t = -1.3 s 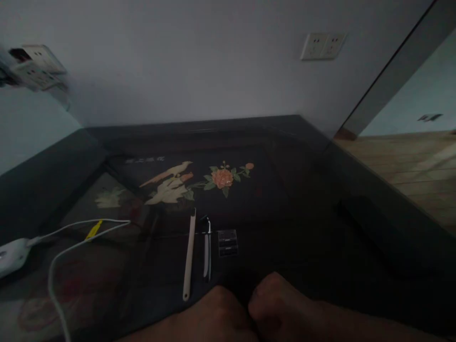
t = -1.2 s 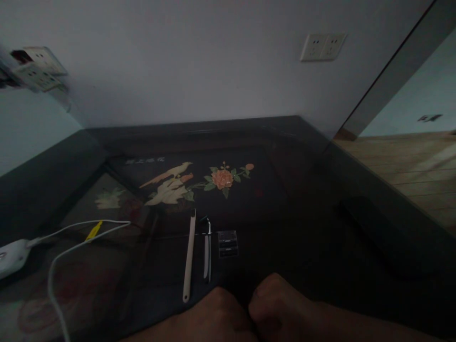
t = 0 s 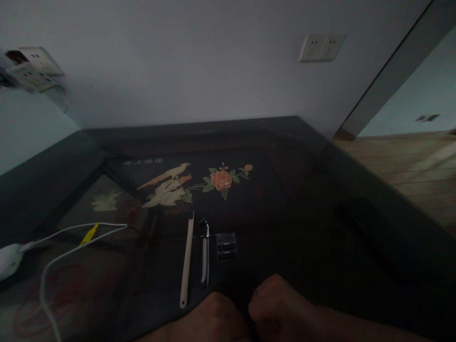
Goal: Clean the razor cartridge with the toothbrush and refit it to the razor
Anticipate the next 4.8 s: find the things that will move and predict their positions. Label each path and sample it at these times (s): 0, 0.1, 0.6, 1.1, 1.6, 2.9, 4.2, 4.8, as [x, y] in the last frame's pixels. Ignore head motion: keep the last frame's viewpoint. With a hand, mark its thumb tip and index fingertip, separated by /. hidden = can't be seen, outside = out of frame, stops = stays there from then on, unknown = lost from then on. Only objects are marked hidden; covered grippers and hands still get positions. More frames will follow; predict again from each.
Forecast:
silver and black razor handle: [205, 254] [205, 254] [205, 254] [205, 254] [205, 254] [209, 253] [219, 254] [218, 259]
black razor cartridge: [201, 228] [201, 228] [201, 228] [201, 228] [201, 228] [209, 227] [234, 238] [243, 242]
left hand: outside outside outside [252, 339]/outside [224, 272]/[212, 291] [210, 245]/[202, 251] [220, 259]/[229, 267] [223, 263]/[228, 249]
right hand: [267, 332]/[275, 333] [268, 331]/[276, 331] [268, 325]/[275, 324] [265, 317]/[273, 318] [264, 313]/[272, 319] [262, 298]/[273, 308] [248, 260]/[244, 263] [250, 252]/[247, 242]

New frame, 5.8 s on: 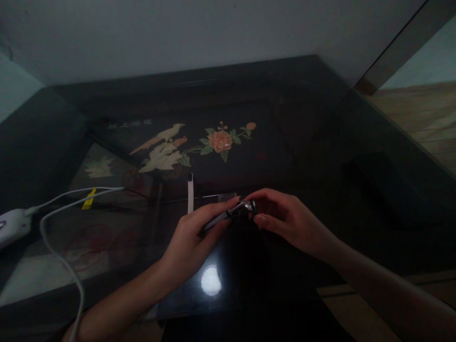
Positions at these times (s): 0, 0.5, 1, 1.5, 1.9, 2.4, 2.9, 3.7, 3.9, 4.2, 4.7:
silver and black razor handle: [223, 217] [234, 211] [235, 210] [217, 205] [215, 201] [214, 218] [219, 221] [209, 205] [208, 206] [207, 206] [212, 210]
black razor cartridge: [253, 208] [252, 207] [253, 207] [255, 204] [250, 209] [241, 222] stops
left hand: [227, 220]/[237, 201] [223, 221]/[241, 201] [221, 219]/[241, 200] [217, 211]/[225, 190] [219, 207]/[223, 203] [236, 227]/[232, 222] [238, 230]/[235, 232] [210, 192]/[204, 185] [207, 192]/[199, 181] [206, 192]/[207, 183] [213, 196]/[218, 196]
right hand: [246, 217]/[243, 207] [246, 218]/[243, 208] [247, 219]/[242, 206] [249, 217]/[242, 200] [245, 226]/[237, 204] [238, 238]/[231, 207] [237, 238]/[230, 209] [240, 234]/[234, 206] stops

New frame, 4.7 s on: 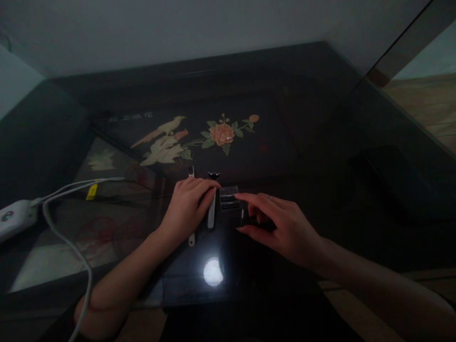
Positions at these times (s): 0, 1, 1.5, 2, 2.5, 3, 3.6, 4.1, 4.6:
black razor cartridge: [242, 214] [236, 224] [236, 226] [242, 212] [240, 216] [239, 218] [244, 210] [258, 194] [269, 182]
beige toothbrush: [192, 237] [192, 237] [192, 237] [192, 237] [192, 237] [192, 237] [192, 237] [194, 205] [193, 176]
left hand: [214, 189]/[219, 189] [213, 190]/[215, 190] [211, 190]/[214, 188] [224, 209]/[231, 208] [235, 223]/[235, 231] [236, 222]/[233, 232] [217, 198]/[214, 207] [199, 201]/[188, 209] [197, 184]/[202, 185]
right hand: [240, 226]/[233, 198] [236, 237]/[227, 210] [237, 239]/[228, 212] [241, 226]/[235, 198] [240, 226]/[230, 200] [238, 228]/[231, 202] [242, 224]/[239, 198] [252, 209]/[252, 184] [269, 195]/[257, 174]

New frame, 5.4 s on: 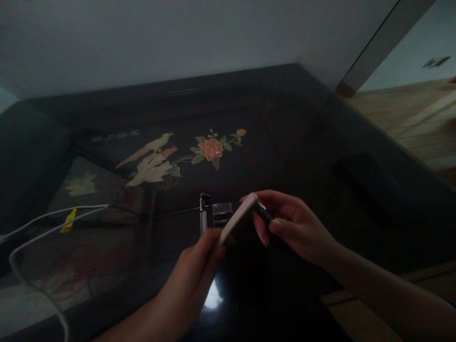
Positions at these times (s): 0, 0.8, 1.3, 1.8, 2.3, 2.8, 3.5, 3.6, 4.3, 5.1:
black razor cartridge: [264, 213] [261, 215] [263, 219] [254, 211] [251, 210] [252, 210] [259, 216] [257, 215] [261, 219] [262, 221]
beige toothbrush: [227, 232] [224, 230] [231, 237] [236, 244] [235, 241] [235, 239] [241, 251] [238, 244] [235, 239] [234, 241]
left hand: [223, 243]/[228, 249] [223, 244]/[228, 250] [226, 249]/[236, 249] [229, 256]/[240, 251] [227, 253]/[239, 247] [227, 255]/[238, 250] [230, 264]/[243, 258] [228, 259]/[241, 255] [225, 254]/[238, 250] [226, 251]/[237, 247]
right hand: [268, 224]/[247, 202] [265, 227]/[246, 201] [262, 231]/[245, 202] [258, 231]/[243, 203] [262, 230]/[242, 206] [261, 231]/[243, 205] [264, 241]/[248, 210] stops

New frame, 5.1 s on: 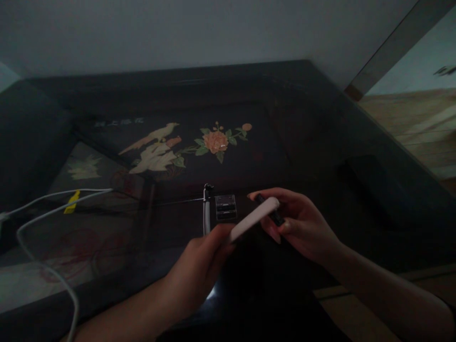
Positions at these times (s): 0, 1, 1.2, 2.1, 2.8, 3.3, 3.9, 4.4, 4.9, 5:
beige toothbrush: [239, 230] [242, 234] [232, 218] [230, 218] [231, 218] [236, 226] [243, 238] [248, 250] [249, 253] [245, 245]
left hand: [229, 241]/[240, 237] [232, 245]/[243, 242] [227, 236]/[237, 233] [226, 234]/[235, 234] [226, 235]/[235, 235] [228, 240]/[239, 239] [233, 250]/[246, 246] [237, 262]/[248, 258] [235, 261]/[250, 258] [233, 255]/[247, 252]
right hand: [274, 229]/[255, 197] [277, 225]/[252, 196] [276, 224]/[255, 196] [278, 222]/[258, 194] [280, 225]/[259, 196] [276, 226]/[252, 195] [274, 227]/[253, 196] [279, 244]/[264, 208] [277, 241]/[265, 207] [280, 245]/[265, 208]

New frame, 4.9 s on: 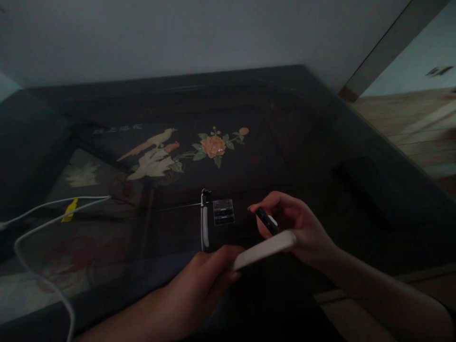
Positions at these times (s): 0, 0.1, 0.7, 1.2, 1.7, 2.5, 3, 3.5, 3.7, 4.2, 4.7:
black razor cartridge: [267, 221] [266, 220] [272, 226] [262, 216] [264, 211] [269, 222] [263, 215] [267, 222] [262, 215] [267, 222] [264, 216]
beige toothbrush: [247, 258] [242, 250] [233, 234] [240, 248] [239, 247] [230, 231] [238, 242] [229, 228] [240, 245] [231, 229] [243, 249]
left hand: [233, 267]/[247, 264] [230, 261]/[245, 258] [226, 248]/[238, 247] [230, 260]/[243, 256] [230, 261]/[244, 257] [223, 247]/[234, 244] [229, 255]/[242, 252] [223, 244]/[235, 242] [229, 255]/[243, 251] [225, 248]/[236, 244] [230, 259]/[243, 253]
right hand: [271, 247]/[260, 213] [273, 251]/[260, 214] [274, 250]/[257, 211] [270, 245]/[250, 206] [276, 240]/[253, 203] [273, 241]/[253, 204] [272, 243]/[252, 204] [273, 242]/[256, 205] [272, 243]/[253, 205] [271, 242]/[256, 204] [272, 244]/[252, 204]

